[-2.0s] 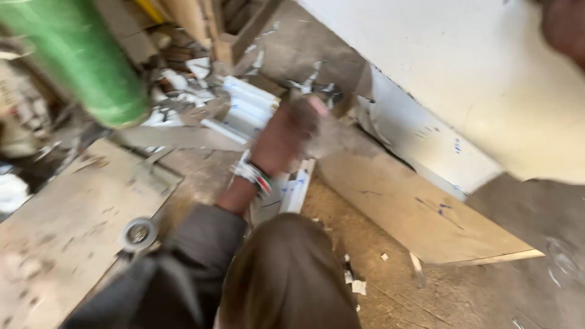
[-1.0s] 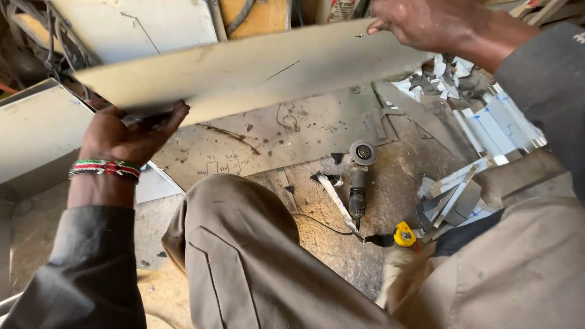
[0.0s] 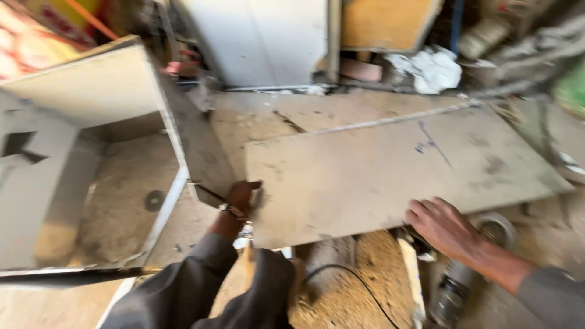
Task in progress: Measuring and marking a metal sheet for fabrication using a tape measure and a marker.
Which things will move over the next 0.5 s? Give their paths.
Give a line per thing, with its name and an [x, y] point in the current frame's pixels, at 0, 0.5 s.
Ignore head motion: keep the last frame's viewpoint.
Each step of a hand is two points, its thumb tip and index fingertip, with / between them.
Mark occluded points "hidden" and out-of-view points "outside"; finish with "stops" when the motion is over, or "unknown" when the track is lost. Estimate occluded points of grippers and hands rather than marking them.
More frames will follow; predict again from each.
rectangular metal sheet with blue writing: [393, 175] [374, 178]
left hand: [257, 191]/[264, 185] [286, 188]/[291, 185]
right hand: [419, 215]/[417, 217] [384, 214]/[386, 219]

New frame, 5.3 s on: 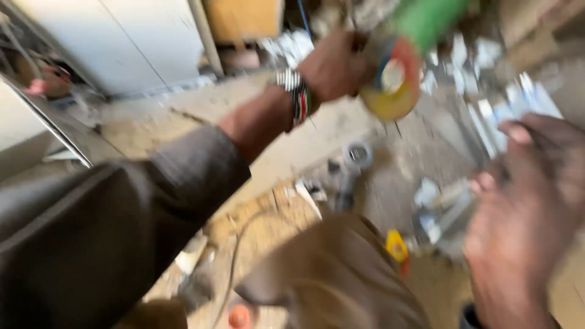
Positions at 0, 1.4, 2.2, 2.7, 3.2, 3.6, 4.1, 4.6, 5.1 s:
rectangular metal sheet with blue writing: [283, 154] [283, 154] [283, 154] [256, 161] [256, 160] [264, 156] stops
yellow tape measure: [396, 247] [394, 257] [372, 155] [309, 115] [354, 130] [324, 137] [317, 140] [325, 130] [366, 158]
red and yellow cutting disc: [392, 77] [365, 207] stops
angle grinder: [350, 178] [350, 178] [350, 178] [350, 178] [350, 178] [350, 178] [350, 178] [350, 178] [337, 187]
open sheet metal box: [32, 137] [32, 137] [32, 137] [32, 137] [32, 137] [138, 137] [115, 157] [127, 158] [167, 182]
left hand: [374, 64]/[364, 83] [500, 232]/[488, 220] [230, 162]/[225, 157] [197, 215]/[177, 227] [198, 216]/[198, 217] [175, 205]/[153, 219] [128, 216]/[105, 218] [159, 215]/[150, 221] [206, 217]/[206, 220]
right hand: [507, 144]/[519, 133] [406, 270]/[405, 268] [375, 138]/[359, 142] [296, 119]/[307, 111] [352, 134]/[348, 132] [320, 140]/[320, 141] [311, 144]/[311, 145] [321, 134]/[320, 136] [334, 156]/[354, 140]

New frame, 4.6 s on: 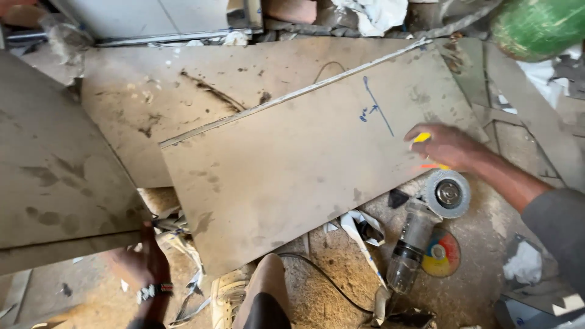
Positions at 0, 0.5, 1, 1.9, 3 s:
rectangular metal sheet with blue writing: [311, 155] [308, 159] [302, 158] [288, 165] [303, 143]
yellow tape measure: [422, 139] [478, 198] [468, 196] [452, 193] [404, 223]
angle grinder: [419, 230] [416, 232] [430, 234] [483, 205] [483, 205]
open sheet metal box: [55, 169] [148, 202] stops
left hand: [144, 225]/[130, 231] [212, 237]/[212, 237] [209, 236]/[202, 239] [149, 246]/[150, 239] [158, 166]/[158, 183]
right hand: [415, 146]/[408, 144] [424, 182]/[457, 158] [446, 207]/[476, 173] [443, 167]/[439, 172] [376, 206]/[371, 212]

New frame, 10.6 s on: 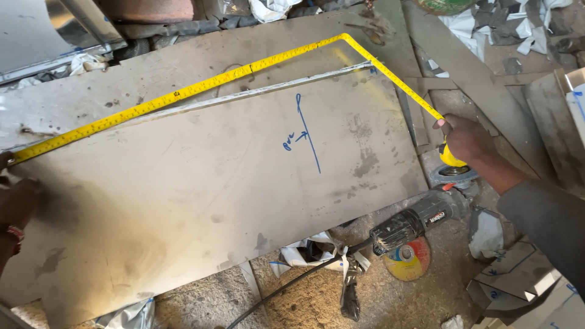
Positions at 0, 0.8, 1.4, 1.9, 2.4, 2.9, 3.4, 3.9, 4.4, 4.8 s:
yellow tape measure: [452, 154] [432, 138] [433, 110] [428, 99] [430, 95] [475, 117] stops
left hand: [34, 177]/[11, 153] [27, 187]/[27, 164] [30, 183]/[20, 155] [32, 186]/[20, 156] [38, 182]/[7, 166] [298, 165]/[295, 114] unknown
right hand: [442, 119]/[436, 129] [421, 150]/[435, 127] [436, 124]/[435, 98] [430, 109]/[433, 88] [424, 107]/[432, 76] [565, 245]/[552, 195] outside outside outside outside

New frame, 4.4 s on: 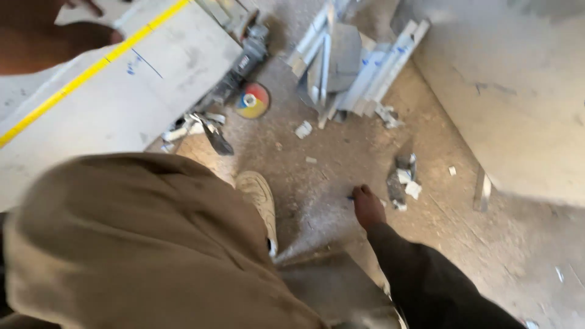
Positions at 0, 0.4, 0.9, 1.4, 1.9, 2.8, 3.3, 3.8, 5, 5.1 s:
small blue marker: [352, 196] [263, 86] hidden hidden hidden hidden [72, 47] [84, 79] [84, 67] [81, 70]
left hand: [99, 45]/[100, 11] outside [43, 110]/[43, 97] [52, 97]/[52, 94] [45, 89]/[48, 87] [52, 90]/[50, 87] [47, 88]/[42, 87] stops
right hand: [355, 200]/[354, 199] [256, 95]/[249, 84] outside outside outside outside [60, 48]/[59, 50] [69, 78]/[71, 80] [69, 68]/[72, 67] [66, 71]/[68, 70]

